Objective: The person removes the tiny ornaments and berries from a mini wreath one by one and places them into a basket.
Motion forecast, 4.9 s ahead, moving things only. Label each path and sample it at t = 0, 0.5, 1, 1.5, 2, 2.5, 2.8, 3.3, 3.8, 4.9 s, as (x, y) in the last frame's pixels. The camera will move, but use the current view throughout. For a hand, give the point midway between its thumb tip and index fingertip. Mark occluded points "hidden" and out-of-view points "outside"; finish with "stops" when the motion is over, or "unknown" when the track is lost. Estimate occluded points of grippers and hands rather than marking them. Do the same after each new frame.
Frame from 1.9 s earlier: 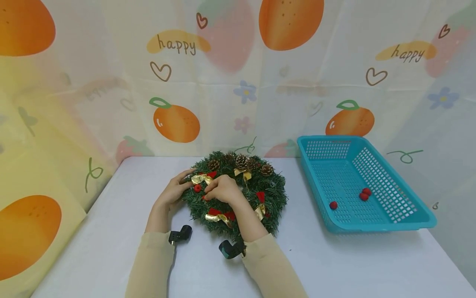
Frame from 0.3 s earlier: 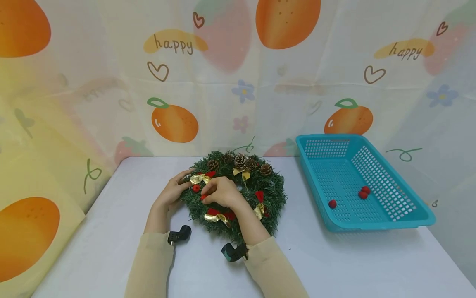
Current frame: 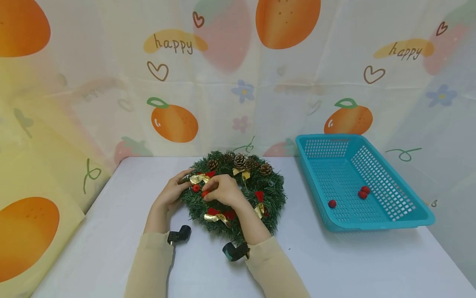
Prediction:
small red berry: (205, 194) (212, 186) (227, 175) (242, 166) (266, 160) (288, 158) (298, 159) (316, 161) (327, 165) hidden
right hand: (199, 194) (206, 187) (220, 175) (237, 165) (262, 158) (283, 157) (293, 158) (311, 159) (322, 162) (325, 160)

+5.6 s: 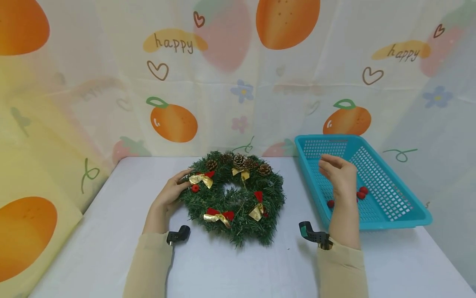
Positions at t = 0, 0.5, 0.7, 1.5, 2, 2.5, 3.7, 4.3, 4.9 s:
right hand: (315, 158) (302, 157) (292, 158) (258, 161) (239, 166) (221, 166) (194, 176) (191, 182) (190, 186)

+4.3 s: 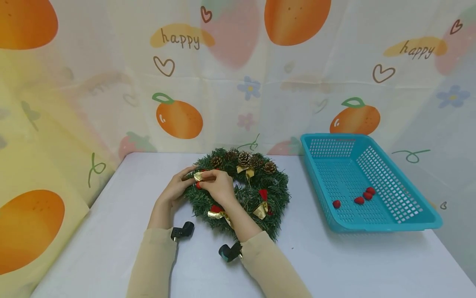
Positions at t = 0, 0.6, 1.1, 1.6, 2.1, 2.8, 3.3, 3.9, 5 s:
small red berry: (199, 185) (199, 184) (199, 185) (199, 184) (200, 183) (199, 181) (201, 176) (209, 170) (254, 154)
right hand: (196, 179) (195, 183) (194, 183) (194, 183) (194, 182) (196, 178) (197, 174) (205, 167) (252, 153)

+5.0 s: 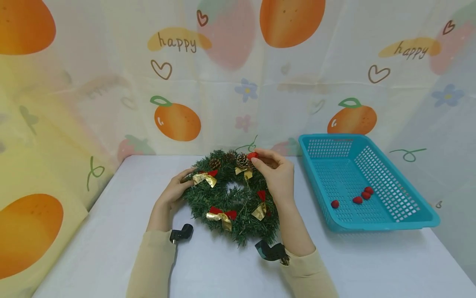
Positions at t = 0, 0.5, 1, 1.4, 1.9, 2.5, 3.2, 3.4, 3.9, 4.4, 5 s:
small red berry: (252, 156) (280, 150) (304, 147) (327, 149) (341, 157) (346, 164) (339, 197) stops
right hand: (250, 154) (278, 149) (302, 145) (325, 147) (338, 154) (344, 161) (345, 161) (344, 160) (343, 158) (325, 150) (303, 150)

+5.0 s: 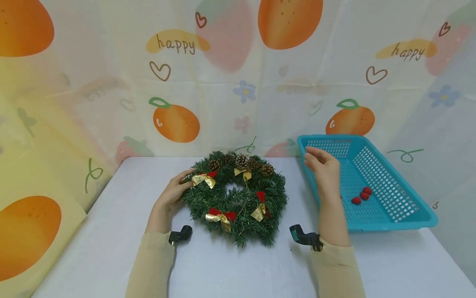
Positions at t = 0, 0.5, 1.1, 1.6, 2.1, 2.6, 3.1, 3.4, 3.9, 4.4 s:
right hand: (301, 151) (291, 148) (275, 152) (267, 160) (264, 165) (262, 168) (262, 169) (263, 168) (266, 166) (269, 164)

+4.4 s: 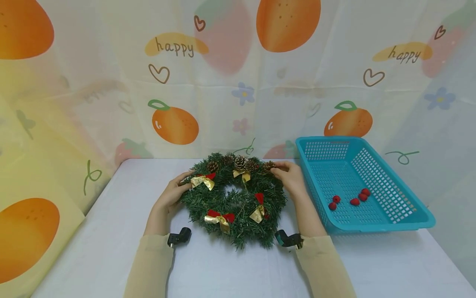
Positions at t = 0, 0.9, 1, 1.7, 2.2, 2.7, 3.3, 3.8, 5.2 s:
small brown pine cone: (269, 166) (278, 163) (279, 162) (298, 155) (317, 154) (331, 156) (341, 160) hidden hidden
right hand: (268, 165) (277, 163) (278, 162) (297, 155) (314, 154) (330, 155) (338, 159) (338, 161) (334, 157)

